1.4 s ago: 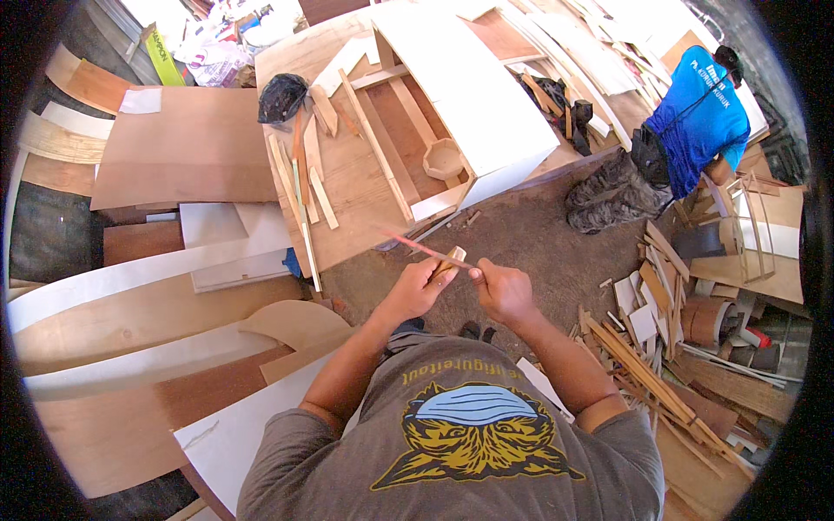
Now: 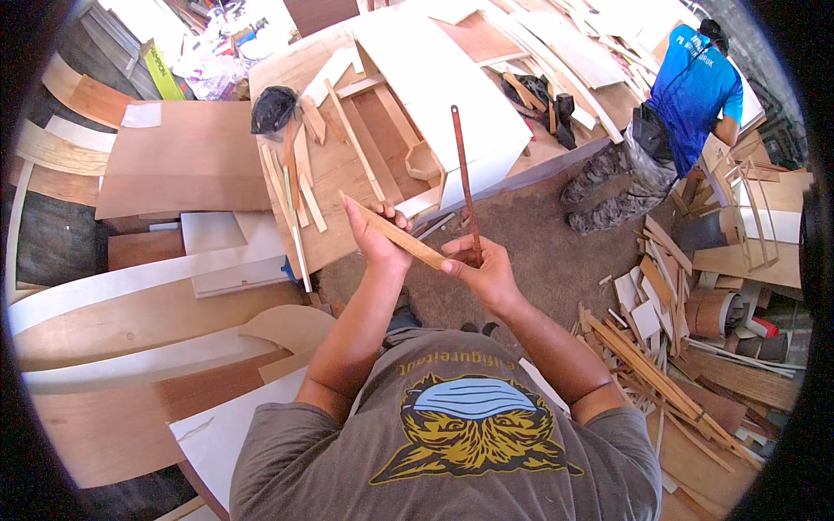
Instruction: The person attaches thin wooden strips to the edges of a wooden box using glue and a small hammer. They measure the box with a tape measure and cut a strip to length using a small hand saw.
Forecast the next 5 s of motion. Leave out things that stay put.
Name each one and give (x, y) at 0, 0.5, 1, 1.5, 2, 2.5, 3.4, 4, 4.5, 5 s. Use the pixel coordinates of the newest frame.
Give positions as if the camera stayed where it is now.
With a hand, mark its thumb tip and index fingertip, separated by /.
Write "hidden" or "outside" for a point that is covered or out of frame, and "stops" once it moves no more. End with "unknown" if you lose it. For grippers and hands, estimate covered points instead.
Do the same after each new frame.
short wooden strip: (395, 233) (397, 231) (372, 243) (328, 238) (362, 216) (421, 200) (426, 206) (431, 201) stops
reddish hacksaw blade: (465, 185) (481, 180) (424, 222) (362, 184) stops
left hand: (337, 204)/(375, 207) (330, 217)/(372, 210) (322, 239)/(332, 237) (313, 232)/(312, 233) (329, 219)/(338, 225) (389, 218)/(394, 226) (409, 231)/(404, 223) stops
right hand: (443, 263)/(446, 248) (447, 270)/(459, 236) (424, 242)/(431, 227) (376, 215)/(379, 206) (390, 216)/(387, 202) (450, 191)/(443, 173) (456, 188)/(448, 179) (463, 188)/(455, 165) (463, 191)/(459, 174) (462, 190)/(458, 175)

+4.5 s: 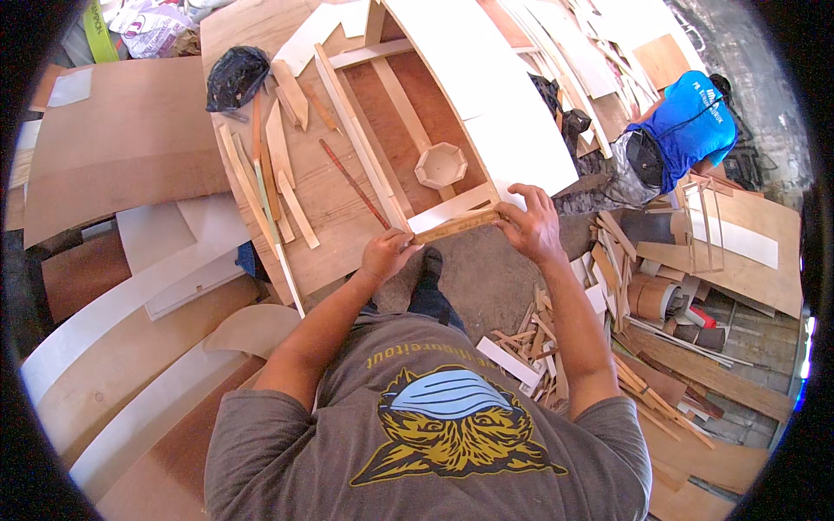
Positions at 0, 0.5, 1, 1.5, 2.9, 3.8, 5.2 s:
short wooden strip: (456, 225) (458, 225) (459, 227) (459, 225) (462, 230) (459, 226) (420, 228)
left hand: (418, 247)/(411, 239) (420, 248)/(413, 239) (420, 248)/(413, 239) (420, 248)/(412, 239) (422, 252)/(416, 242) (420, 248)/(414, 238) (394, 249)/(389, 237)
right hand: (501, 225)/(503, 208) (500, 223)/(499, 207) (502, 227)/(503, 210) (499, 222)/(511, 205) (502, 229)/(517, 213) (476, 229)/(485, 211) (523, 186)/(535, 170)

